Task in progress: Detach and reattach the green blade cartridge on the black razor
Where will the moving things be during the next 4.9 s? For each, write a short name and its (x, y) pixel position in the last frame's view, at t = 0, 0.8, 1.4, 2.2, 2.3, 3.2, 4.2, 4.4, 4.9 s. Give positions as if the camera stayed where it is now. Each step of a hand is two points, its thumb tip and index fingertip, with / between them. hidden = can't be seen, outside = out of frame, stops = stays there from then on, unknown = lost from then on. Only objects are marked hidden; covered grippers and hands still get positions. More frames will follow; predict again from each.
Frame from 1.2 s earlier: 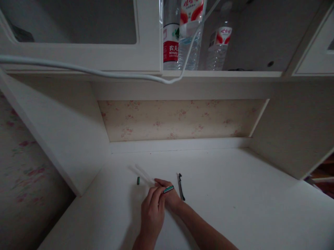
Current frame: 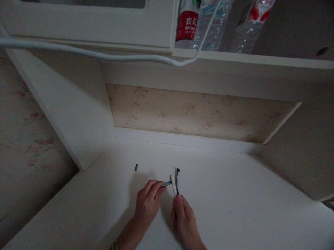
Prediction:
white toothbrush: (175, 194) (174, 193) (173, 194) (168, 198) (168, 198) (172, 196) (170, 198) (171, 196) (167, 200)
right hand: (176, 197)/(172, 211) (174, 198)/(171, 213) (174, 198)/(170, 214) (171, 202)/(167, 217) (171, 202)/(167, 216) (175, 199)/(170, 215) (171, 202)/(168, 217) (174, 201)/(170, 216) (169, 204)/(167, 219)

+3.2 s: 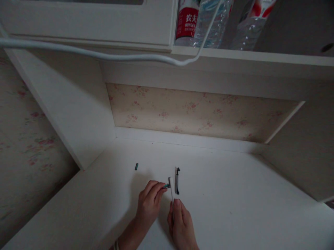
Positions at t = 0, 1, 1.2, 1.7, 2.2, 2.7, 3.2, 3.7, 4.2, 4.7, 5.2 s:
green blade cartridge: (166, 187) (167, 185) (166, 185) (168, 185) (167, 184) (165, 184) (171, 189) (174, 192) (175, 194) (172, 192) (165, 186)
white toothbrush: (173, 196) (170, 198) (172, 196) (167, 200) (168, 199) (173, 194) (188, 191) (186, 192) (186, 192) (186, 192) (172, 198)
left hand: (163, 188)/(166, 186) (162, 187)/(166, 187) (162, 187)/(165, 185) (160, 187)/(165, 186) (161, 187)/(164, 185) (161, 187)/(164, 185) (167, 190)/(170, 189) (173, 193)/(174, 194) (168, 189)/(174, 187) (167, 189)/(170, 186) (161, 186)/(163, 187)
right hand: (176, 199)/(171, 215) (171, 202)/(169, 217) (174, 200)/(171, 216) (170, 204)/(167, 219) (170, 204)/(168, 217) (174, 200)/(170, 215) (178, 197)/(178, 189) (177, 197)/(174, 194) (177, 197)/(173, 196) (177, 198)/(174, 192) (171, 205)/(170, 222)

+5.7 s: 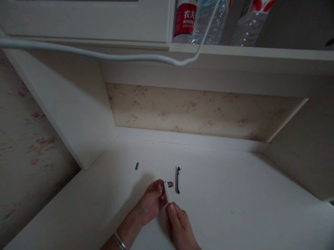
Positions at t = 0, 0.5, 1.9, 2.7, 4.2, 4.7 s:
right hand: (169, 204)/(169, 220) (171, 201)/(170, 217) (175, 199)/(169, 218) (169, 203)/(168, 220) stops

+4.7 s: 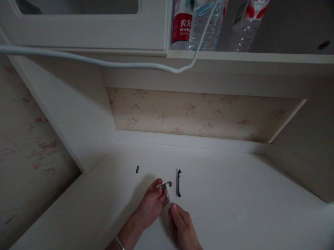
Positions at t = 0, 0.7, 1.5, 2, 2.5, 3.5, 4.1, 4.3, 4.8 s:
green blade cartridge: (166, 185) (167, 185) (165, 183) (167, 184) (167, 184) (174, 192) (236, 188) (237, 188) (233, 190)
white toothbrush: (171, 201) (169, 203) (193, 186) (222, 187) (226, 189) (227, 194) stops
left hand: (162, 186)/(162, 183) (163, 186)/(161, 183) (160, 184)/(161, 183) (162, 184)/(162, 183) (161, 184)/(162, 182) (167, 189)/(171, 190) (168, 186)/(168, 191) (167, 186)/(168, 190) (166, 186)/(165, 190)
right hand: (171, 204)/(172, 222) (169, 205)/(170, 223) (194, 188)/(189, 188) (222, 186)/(219, 187) (225, 184)/(225, 189) (178, 193)/(173, 190) (232, 188)/(233, 188) (233, 188)/(233, 190) (223, 187)/(221, 183)

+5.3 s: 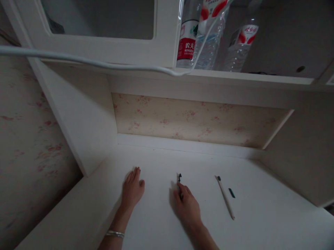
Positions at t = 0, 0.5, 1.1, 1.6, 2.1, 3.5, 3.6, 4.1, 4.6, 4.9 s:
black razor handle: (180, 186) (180, 188) (180, 187) (181, 187) (182, 187) (174, 205) (175, 206) (177, 209) stops
green blade cartridge: (141, 172) (142, 172) (145, 177) (144, 180) (158, 180) (162, 182) (164, 184) (169, 188) (171, 190) (172, 191)
left hand: (140, 180)/(139, 168) (139, 180)/(140, 169) (146, 180)/(144, 170) (146, 182)/(144, 170) (160, 184)/(155, 170) (157, 182)/(160, 177) (159, 183)/(162, 178) (162, 187)/(167, 183) (165, 190)/(170, 186) (167, 192)/(171, 186)
right hand: (177, 191)/(177, 185) (180, 194)/(178, 186) (178, 193)/(178, 187) (178, 192)/(178, 187) (179, 188)/(180, 183) (172, 200)/(168, 203) (175, 197)/(168, 205) (175, 198)/(170, 211) (176, 198)/(174, 211) (176, 197)/(174, 211)

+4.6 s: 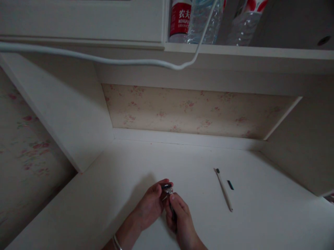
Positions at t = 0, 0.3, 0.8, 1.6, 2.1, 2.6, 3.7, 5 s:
green blade cartridge: (166, 186) (167, 187) (166, 188) (161, 192) (161, 190) (163, 188) (165, 186) (167, 187)
left hand: (160, 186)/(166, 181) (162, 188)/(167, 181) (162, 193)/(165, 182) (160, 198)/(165, 187) (161, 197)/(166, 186) (161, 194)/(167, 184) (163, 194)/(166, 183) (164, 192)/(170, 185)

